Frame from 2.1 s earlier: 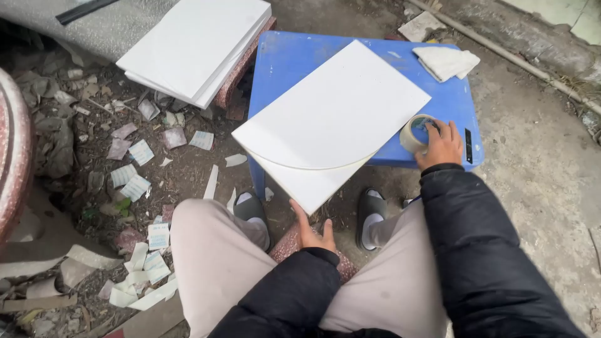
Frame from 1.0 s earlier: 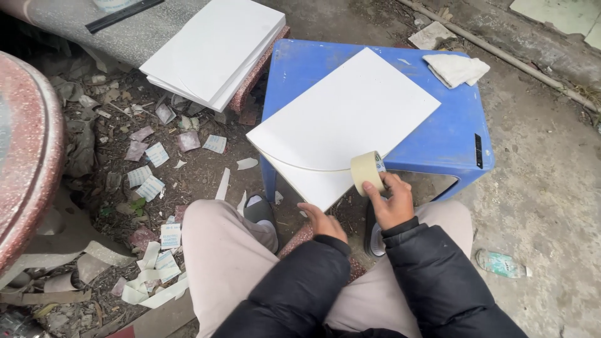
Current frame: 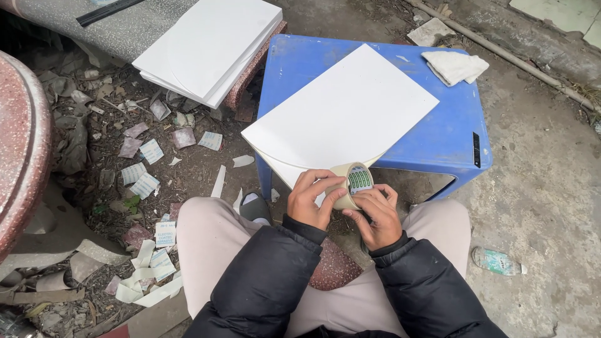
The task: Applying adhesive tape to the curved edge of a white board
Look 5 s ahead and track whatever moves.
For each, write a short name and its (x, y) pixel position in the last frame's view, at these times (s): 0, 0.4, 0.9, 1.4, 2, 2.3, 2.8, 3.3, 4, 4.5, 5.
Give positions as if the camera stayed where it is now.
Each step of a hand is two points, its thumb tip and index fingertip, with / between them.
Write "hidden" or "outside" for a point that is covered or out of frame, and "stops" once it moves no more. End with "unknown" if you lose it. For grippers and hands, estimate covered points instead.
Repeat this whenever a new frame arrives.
roll of masking tape: (350, 185) (348, 189) (343, 192) (341, 195) (338, 196) (339, 193) (344, 189) (365, 193) (407, 174) (432, 161) (500, 145)
strip of masking tape: hidden hidden hidden hidden hidden hidden hidden (313, 186) (309, 176) (309, 168) hidden
left hand: (344, 188)/(345, 180) (339, 185)/(336, 184) (332, 187)/(333, 180) (327, 190)/(326, 192) (331, 189)/(326, 180) (319, 180)/(318, 182) (330, 181)/(315, 175) (284, 173)/(281, 168) (227, 165)/(222, 161) (230, 162)/(210, 147) (450, 166)/(455, 135)
right hand: (344, 208)/(347, 205) (342, 211)/(344, 207) (340, 211)/(341, 206) (339, 212)/(342, 206) (338, 208)/(339, 202) (335, 204)/(343, 198) (332, 194)/(344, 194) (350, 190)/(375, 194) (394, 170)/(411, 179) (409, 159)/(425, 171) (457, 152)/(481, 168)

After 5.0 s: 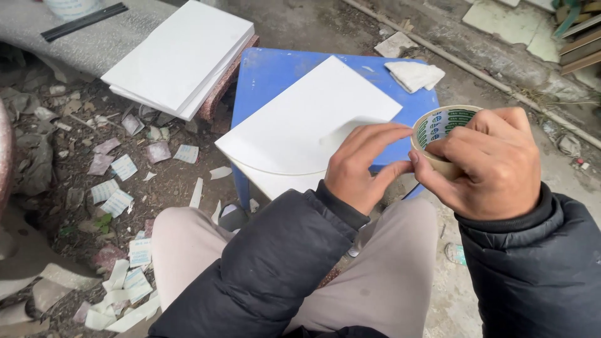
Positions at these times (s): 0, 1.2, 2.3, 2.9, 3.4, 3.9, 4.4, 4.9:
roll of masking tape: (447, 138) (417, 148) (408, 135) stops
strip of masking tape: hidden (382, 166) (277, 154) (313, 222) (305, 197) (300, 189) stops
left hand: (409, 160)/(409, 131) (392, 149)/(394, 147) (285, 146)/(285, 106) (323, 227)/(334, 181) (257, 200)/(255, 196) (246, 189)/(243, 188) (249, 189)/(244, 190) (254, 195)/(250, 196)
right hand: (411, 147)/(434, 160) (401, 142)/(412, 154) (400, 141)/(407, 134) (343, 203)/(344, 183) (354, 181)/(358, 181) (350, 175)/(355, 177) (353, 172)/(358, 175) (354, 170)/(361, 171)

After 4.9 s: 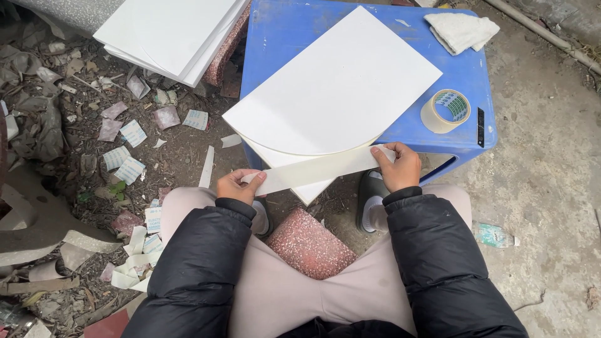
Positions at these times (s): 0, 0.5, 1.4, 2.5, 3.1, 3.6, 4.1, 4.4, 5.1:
strip of masking tape: (317, 169) (317, 168) (316, 167) (319, 165) (316, 165) (326, 162) (326, 162) (327, 160) (325, 165)
left hand: (265, 173)/(260, 174) (265, 172)/(260, 173) (264, 168)/(265, 168) (277, 175)/(280, 168) (276, 175)/(281, 167) (279, 174)/(276, 169) (286, 170)/(276, 167) (281, 168)/(278, 165) (286, 167)/(276, 165)
right hand: (377, 148)/(384, 149) (375, 149)/(382, 149) (374, 148)/(378, 150) (384, 150)/(384, 154) (372, 145)/(370, 149) (395, 145)/(394, 148) (392, 147)/(390, 150) (394, 138)/(393, 142) (382, 146)/(380, 151)

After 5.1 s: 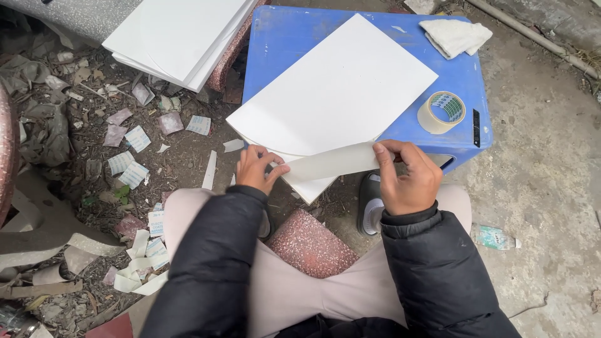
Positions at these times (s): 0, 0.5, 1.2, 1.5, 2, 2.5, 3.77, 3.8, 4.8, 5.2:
strip of masking tape: (327, 163) (332, 166) (330, 167) (330, 166) (332, 164) (334, 162) (337, 163) (337, 163) (343, 165) (331, 165)
left hand: (289, 167)/(279, 166) (296, 168)/(279, 170) (302, 168)/(282, 170) (301, 169)/(282, 169) (291, 169)/(285, 156) (297, 177)/(284, 159) (306, 168)/(300, 140) (307, 167)/(301, 140) (323, 163)/(320, 157) (307, 163)/(301, 161)
right hand: (382, 143)/(380, 148) (398, 150)/(397, 153) (388, 152)/(387, 154) (387, 151)/(386, 153) (399, 142)/(397, 145) (402, 140)/(399, 142) (395, 152)/(394, 155) (394, 153)/(394, 156) (397, 158)/(394, 161) (381, 147)/(380, 150)

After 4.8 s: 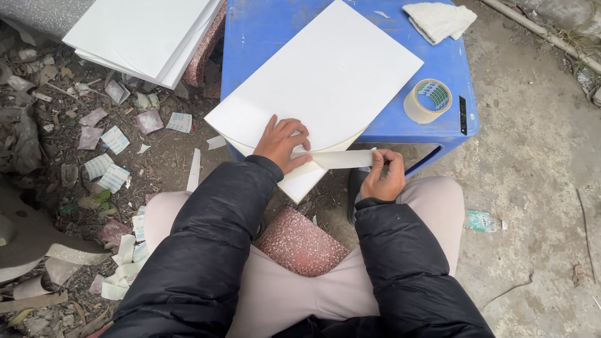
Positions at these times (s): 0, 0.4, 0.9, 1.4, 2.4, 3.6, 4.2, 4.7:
strip of masking tape: (327, 160) (313, 162) (251, 169) (239, 239) (291, 165) (285, 171) stops
left hand: (307, 158)/(304, 152) (290, 160)/(284, 157) (260, 182)/(255, 171) (241, 198)/(253, 203) (230, 150)/(225, 150) (221, 138)/(218, 139) stops
right hand: (381, 151)/(378, 154) (363, 142)/(362, 146) (243, 158)/(246, 160) (210, 287)/(230, 290) (359, 165)/(363, 169) (347, 186)/(349, 193) (347, 187)/(348, 193) (340, 183)/(340, 188)

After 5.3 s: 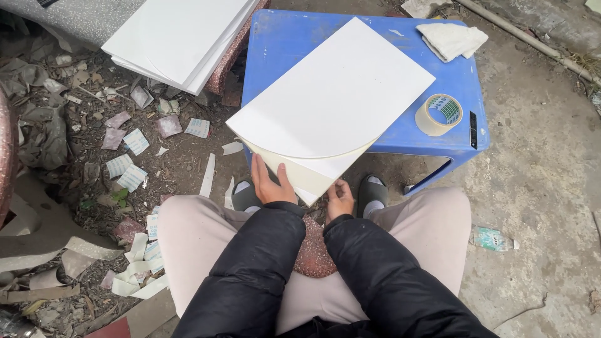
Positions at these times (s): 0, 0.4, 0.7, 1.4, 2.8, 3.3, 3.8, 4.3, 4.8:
strip of masking tape: (294, 173) (294, 171) (296, 173) (292, 170) (285, 178) (283, 179) (283, 176) stops
white board with curved edge: (331, 104) (331, 104) (331, 104) (331, 104) (329, 115) stops
left hand: (279, 165)/(258, 154) (280, 171)/(251, 158) (267, 167)/(257, 165) (272, 164)/(273, 157) (266, 163)/(261, 164) (253, 149)/(238, 143) (241, 136)/(234, 134) (279, 175)/(258, 168) (280, 172)/(254, 160)
right hand: (331, 181)/(331, 181) (312, 174)/(307, 171) (344, 181)/(331, 184) (322, 176)/(316, 169) (312, 186)/(308, 184) (309, 187)/(310, 184) (308, 186)/(308, 183) (309, 186)/(305, 187) (306, 193)/(307, 185)

